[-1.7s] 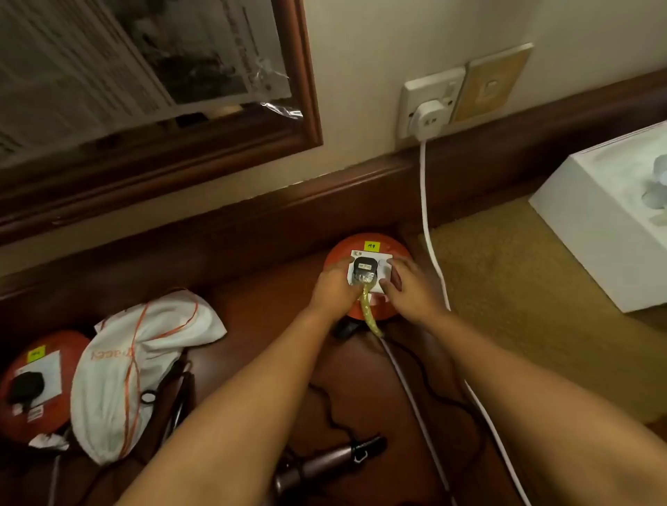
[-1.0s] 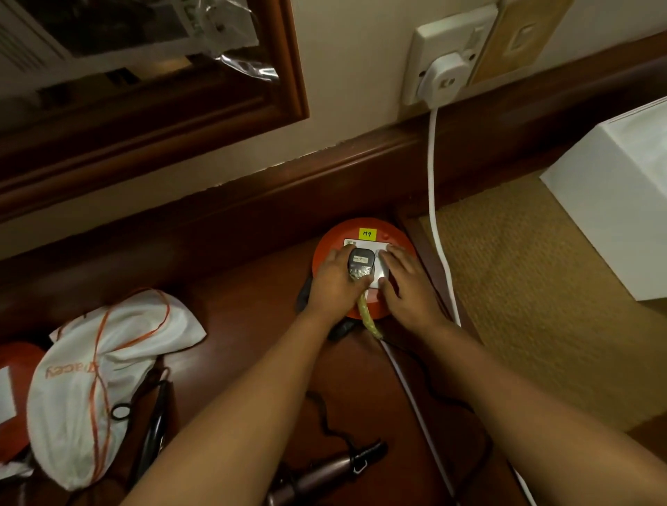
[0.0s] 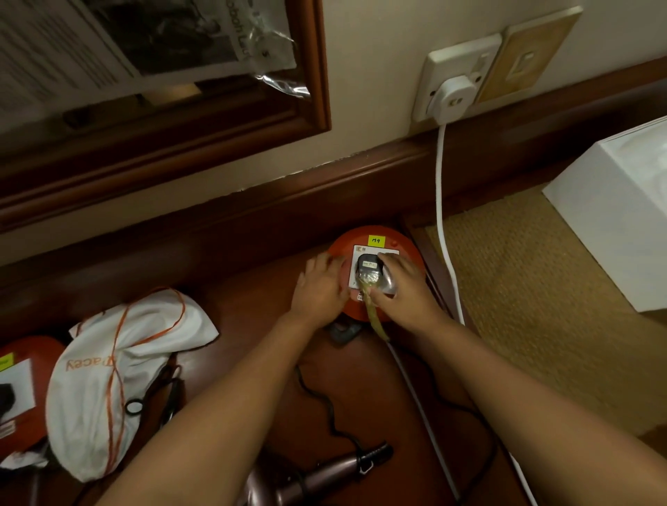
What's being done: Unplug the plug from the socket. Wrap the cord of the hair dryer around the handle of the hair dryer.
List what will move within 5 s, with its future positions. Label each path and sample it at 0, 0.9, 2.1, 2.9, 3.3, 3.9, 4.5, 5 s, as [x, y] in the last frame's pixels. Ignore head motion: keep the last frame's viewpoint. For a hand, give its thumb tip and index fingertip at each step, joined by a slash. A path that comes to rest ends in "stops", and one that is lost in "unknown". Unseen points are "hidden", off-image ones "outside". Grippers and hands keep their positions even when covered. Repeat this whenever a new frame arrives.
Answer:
mauve hair dryer: [297, 486] [297, 486] [297, 486] outside outside outside [184, 466] [172, 469]
black plug with yellow tape: [370, 268] [369, 268] [374, 283] [353, 303] [302, 383] [309, 399] stops
black hair dryer cord: [448, 404] [448, 404] [448, 404] outside outside outside [281, 420] [403, 418]
left hand: [349, 284]/[341, 250] [354, 295]/[344, 249] [350, 396]/[334, 352] [328, 472]/[321, 431] [262, 498]/[258, 450] [249, 493]/[252, 452] [189, 478]/[158, 433] [189, 472]/[150, 431]
right hand: [367, 286]/[379, 252] [360, 280]/[371, 256] [391, 311]/[397, 282] [396, 362]/[395, 347] [373, 419]/[370, 417] outside/[301, 489] outside/[242, 486] [409, 446]/[426, 428]

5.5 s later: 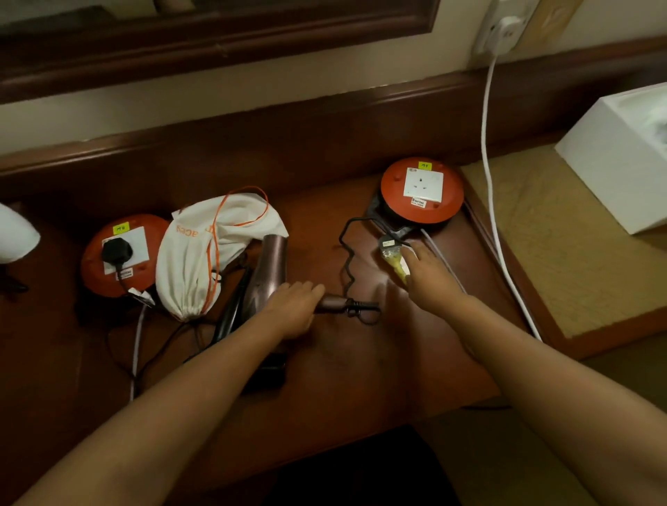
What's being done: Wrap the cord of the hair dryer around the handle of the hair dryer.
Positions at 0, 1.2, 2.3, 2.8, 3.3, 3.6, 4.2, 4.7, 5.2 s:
mauve hair dryer: [271, 289] outside outside outside outside outside outside outside outside
black hair dryer cord: [349, 245] [238, 57] [321, 152] [272, 71] [301, 155] [274, 105] [257, 24] [241, 102] [272, 140]
left hand: [312, 310]/[320, 289] [97, 48]/outside [193, 147]/[190, 69] [182, 94]/[143, 32] [221, 136]/[187, 87] [234, 195]/[195, 145] [253, 154]/[201, 119] [209, 128]/[164, 117] [203, 126]/[165, 107]
right hand: [408, 284]/[403, 249] [272, 97]/[234, 92] [303, 191]/[305, 210] [271, 111]/[256, 145] [263, 188]/[285, 207] [280, 101]/[280, 106] [261, 54]/[252, 51] [297, 156]/[256, 116] [290, 170]/[254, 168]

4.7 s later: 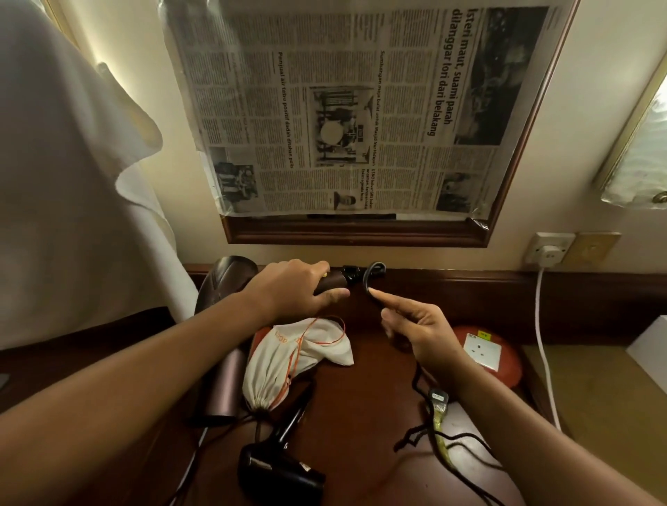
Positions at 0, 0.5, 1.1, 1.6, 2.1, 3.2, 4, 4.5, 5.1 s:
mauve hair dryer: [231, 292] [231, 284] [238, 284] [230, 285] [222, 279] [231, 268] [242, 277] [227, 278] [239, 277]
black hair dryer cord: [370, 287] [378, 304] [388, 297] [389, 264] [381, 290] [389, 291] [389, 270] [376, 282] [380, 302]
left hand: [347, 290]/[323, 278] [353, 294]/[329, 276] [354, 321]/[338, 298] [354, 303]/[333, 282] [344, 277]/[319, 265] [363, 300]/[343, 277] [361, 317]/[343, 293] [349, 287]/[324, 268] [365, 280]/[340, 270]
right hand: [386, 312]/[370, 289] [380, 318]/[361, 312] [385, 294]/[383, 304] [391, 262]/[388, 264] [390, 306]/[373, 293] [382, 287]/[376, 303] [384, 271]/[380, 270] [382, 291]/[372, 274] [377, 324]/[365, 328]

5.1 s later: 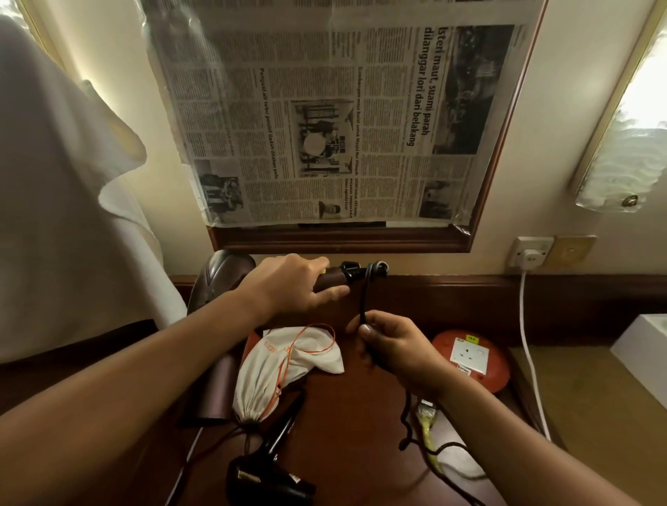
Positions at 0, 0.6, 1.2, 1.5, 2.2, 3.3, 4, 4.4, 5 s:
mauve hair dryer: [222, 287] [218, 283] [223, 286] [224, 290] [213, 288] [219, 283] [209, 284] [208, 285] [209, 291]
black hair dryer cord: [363, 308] [373, 292] [381, 274] [379, 267] [356, 292] [361, 314] [382, 286] [374, 271] [355, 288]
left hand: [347, 287]/[323, 278] [349, 297]/[327, 277] [353, 323]/[336, 297] [351, 314]/[333, 291] [339, 288]/[316, 269] [348, 284]/[326, 271] [345, 316]/[325, 289] [344, 313]/[328, 284] [344, 301]/[322, 276]
right hand: [359, 329]/[348, 334] [374, 296]/[367, 312] [384, 274]/[381, 268] [379, 263]/[377, 260] [364, 320]/[358, 284] [355, 326]/[331, 326] [380, 287]/[376, 296] [377, 258]/[378, 256] [359, 283]/[354, 289]

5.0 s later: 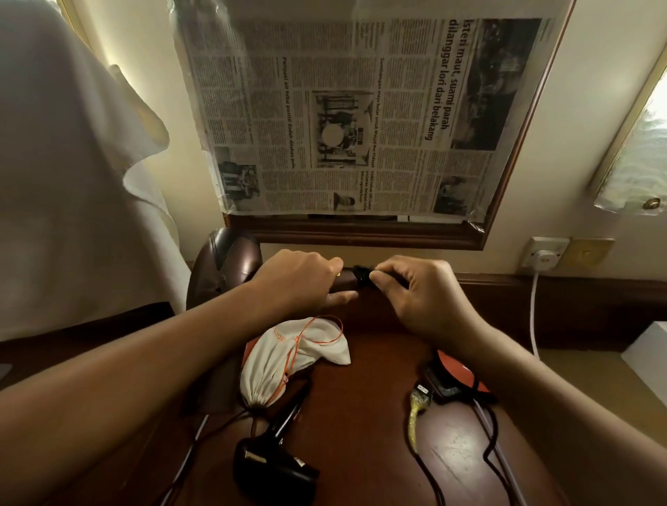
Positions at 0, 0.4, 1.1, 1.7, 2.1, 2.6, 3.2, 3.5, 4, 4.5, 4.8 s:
mauve hair dryer: [227, 273] [225, 276] [236, 268] [248, 261] [248, 274] [245, 280] [249, 282] [248, 282] [245, 277] [243, 273] [240, 274]
black hair dryer cord: [370, 275] [371, 284] [383, 288] [401, 283] [398, 272] [393, 278] [389, 285] [387, 291] [388, 296] [402, 302] [393, 296]
left hand: [357, 289]/[336, 265] [354, 284]/[331, 262] [367, 285]/[343, 269] [359, 299]/[360, 274] [360, 304]/[364, 275] [356, 301]/[356, 270] [366, 291]/[357, 262] [364, 291]/[355, 264] [363, 299]/[355, 272] [360, 315]/[364, 286] [355, 319]/[358, 293]
right hand: [374, 271]/[369, 277] [377, 312]/[364, 278] [380, 302]/[374, 331] [398, 285]/[399, 294] [400, 255]/[398, 254] [391, 262]/[391, 265] [388, 313]/[374, 305] [382, 315]/[375, 331] [383, 316]/[367, 334] [393, 316]/[384, 317] [389, 280]/[391, 279]

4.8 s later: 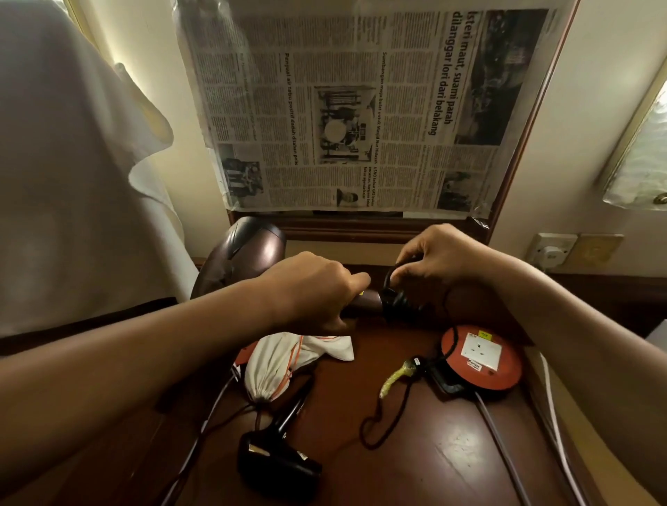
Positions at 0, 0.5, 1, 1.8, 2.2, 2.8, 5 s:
mauve hair dryer: [242, 269] [245, 278] [253, 282] [269, 328] [313, 320] [317, 333] hidden
black hair dryer cord: [394, 292] [392, 280] [393, 281] [410, 263] [409, 276] [428, 317] [404, 313]
left hand: [356, 314]/[358, 288] [359, 303]/[356, 275] [367, 295]/[357, 269] [384, 301]/[375, 286] [309, 314]/[306, 327] [306, 328]/[294, 300] unknown
right hand: [390, 276]/[392, 274] [392, 263]/[387, 263] [388, 295]/[380, 296] [405, 285]/[390, 246] [408, 296]/[391, 262] [414, 325]/[411, 297] [394, 324]/[394, 343]

